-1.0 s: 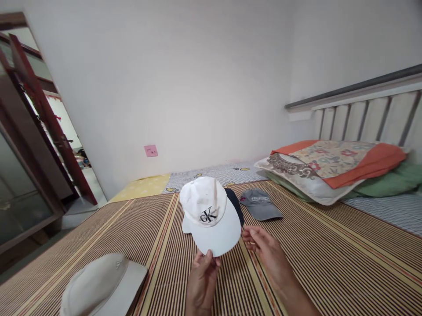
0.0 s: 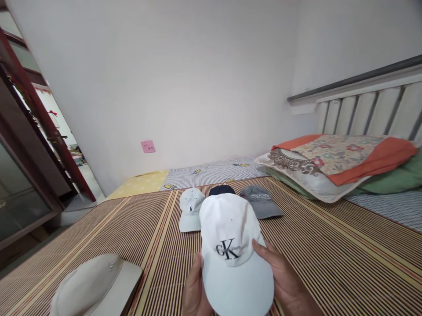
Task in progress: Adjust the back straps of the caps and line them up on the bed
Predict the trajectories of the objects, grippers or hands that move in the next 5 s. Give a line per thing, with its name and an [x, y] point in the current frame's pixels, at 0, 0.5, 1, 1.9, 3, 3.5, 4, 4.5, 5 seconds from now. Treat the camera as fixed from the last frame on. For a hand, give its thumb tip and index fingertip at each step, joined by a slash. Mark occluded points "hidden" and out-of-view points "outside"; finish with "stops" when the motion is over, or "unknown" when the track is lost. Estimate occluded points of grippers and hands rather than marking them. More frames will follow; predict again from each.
white CK baseball cap: [234, 252] [227, 263] [227, 265] [227, 268] [232, 272] [224, 270] [223, 271] [217, 264] [221, 281]
left hand: [202, 252]/[218, 243] [200, 249]/[226, 245] [198, 245]/[228, 241] [199, 247]/[226, 244] [201, 250]/[218, 244] [202, 250]/[217, 247] [200, 254]/[206, 251] [189, 249]/[190, 241] [199, 254]/[193, 259]
right hand: [249, 237]/[240, 227] [244, 234]/[222, 235] [244, 233]/[226, 228] [243, 230]/[227, 227] [242, 231]/[223, 233] [241, 235]/[235, 237] [240, 242]/[243, 251] [240, 243]/[238, 246] [240, 258]/[242, 260]

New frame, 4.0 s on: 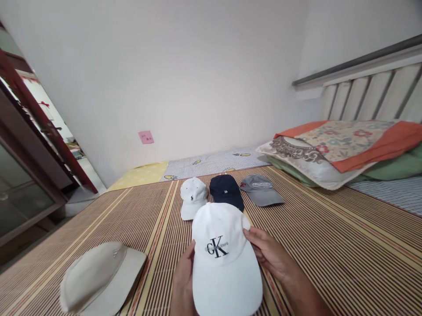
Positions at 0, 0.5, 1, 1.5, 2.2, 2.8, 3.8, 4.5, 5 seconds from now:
white CK baseball cap: [224, 256] [219, 250] [222, 265] [232, 258] [232, 258] [235, 262] [234, 261] stops
left hand: [201, 240]/[207, 237] [190, 237]/[191, 229] [200, 241]/[195, 246] [201, 249]/[205, 247] [214, 259]/[217, 249] [222, 260]/[223, 259] [222, 257]/[219, 262] [220, 261]/[219, 264] [221, 260]/[221, 265]
right hand: [241, 229]/[244, 237] [242, 230]/[239, 233] [241, 244]/[243, 245] [251, 242]/[245, 243] [249, 272]/[247, 267] [247, 264]/[243, 264] [238, 247]/[238, 250] [235, 257]/[239, 270] [234, 259]/[239, 273]

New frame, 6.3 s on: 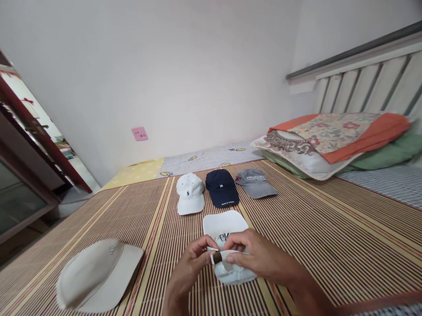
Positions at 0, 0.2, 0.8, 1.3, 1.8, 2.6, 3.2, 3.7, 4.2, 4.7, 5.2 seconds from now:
left hand: [218, 250]/[216, 256] [218, 251]/[217, 257] [223, 252]/[223, 256] [220, 248]/[221, 253] [220, 248]/[221, 253] [221, 248]/[221, 252] [219, 242]/[220, 248] [219, 241]/[220, 247] [215, 238]/[220, 246] [216, 253]/[212, 246] [220, 249]/[215, 253]
right hand: [229, 259]/[228, 263] [239, 258]/[234, 257] [230, 257]/[231, 266] [247, 253]/[243, 249] [242, 253]/[242, 256] [238, 254]/[243, 260] [238, 251]/[243, 258] [238, 252]/[242, 259] [238, 252]/[243, 259] [238, 246]/[245, 255] [231, 256]/[223, 253]

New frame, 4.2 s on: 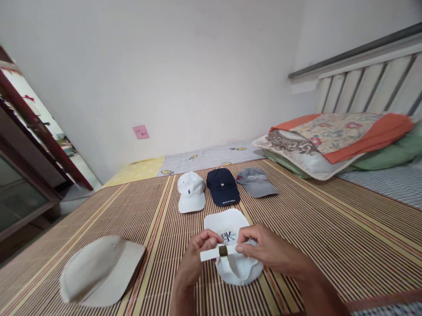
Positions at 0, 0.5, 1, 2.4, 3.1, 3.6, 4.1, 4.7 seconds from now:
left hand: [216, 236]/[221, 244] [218, 250]/[214, 243] [221, 246]/[217, 250] [216, 236]/[218, 236] [224, 248]/[221, 251] [221, 247]/[217, 250] [204, 226]/[207, 224] [221, 256]/[217, 259]
right hand: [239, 249]/[244, 256] [239, 243]/[247, 252] [232, 253]/[225, 250] [245, 232]/[240, 235] [248, 243]/[250, 248] [248, 238]/[246, 242] [258, 212]/[251, 213] [253, 249]/[255, 249]

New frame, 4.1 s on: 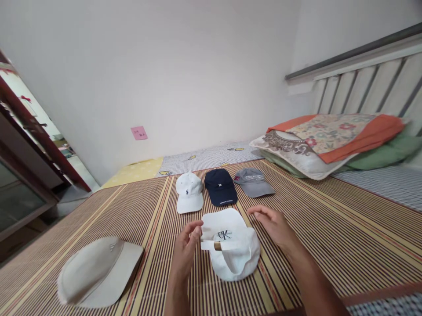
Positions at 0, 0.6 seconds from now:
left hand: [200, 225]/[204, 224] [217, 255]/[214, 258]
right hand: [253, 211]/[247, 213] [248, 247]/[251, 248]

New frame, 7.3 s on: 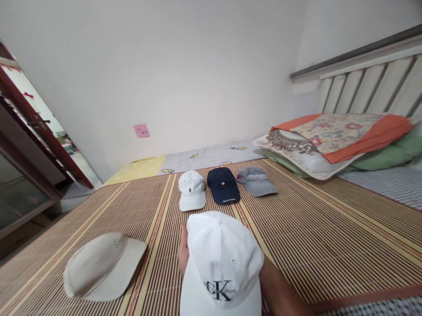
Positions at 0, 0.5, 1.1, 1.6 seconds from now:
white CK baseball cap: hidden [209, 256] [224, 253] [235, 249]

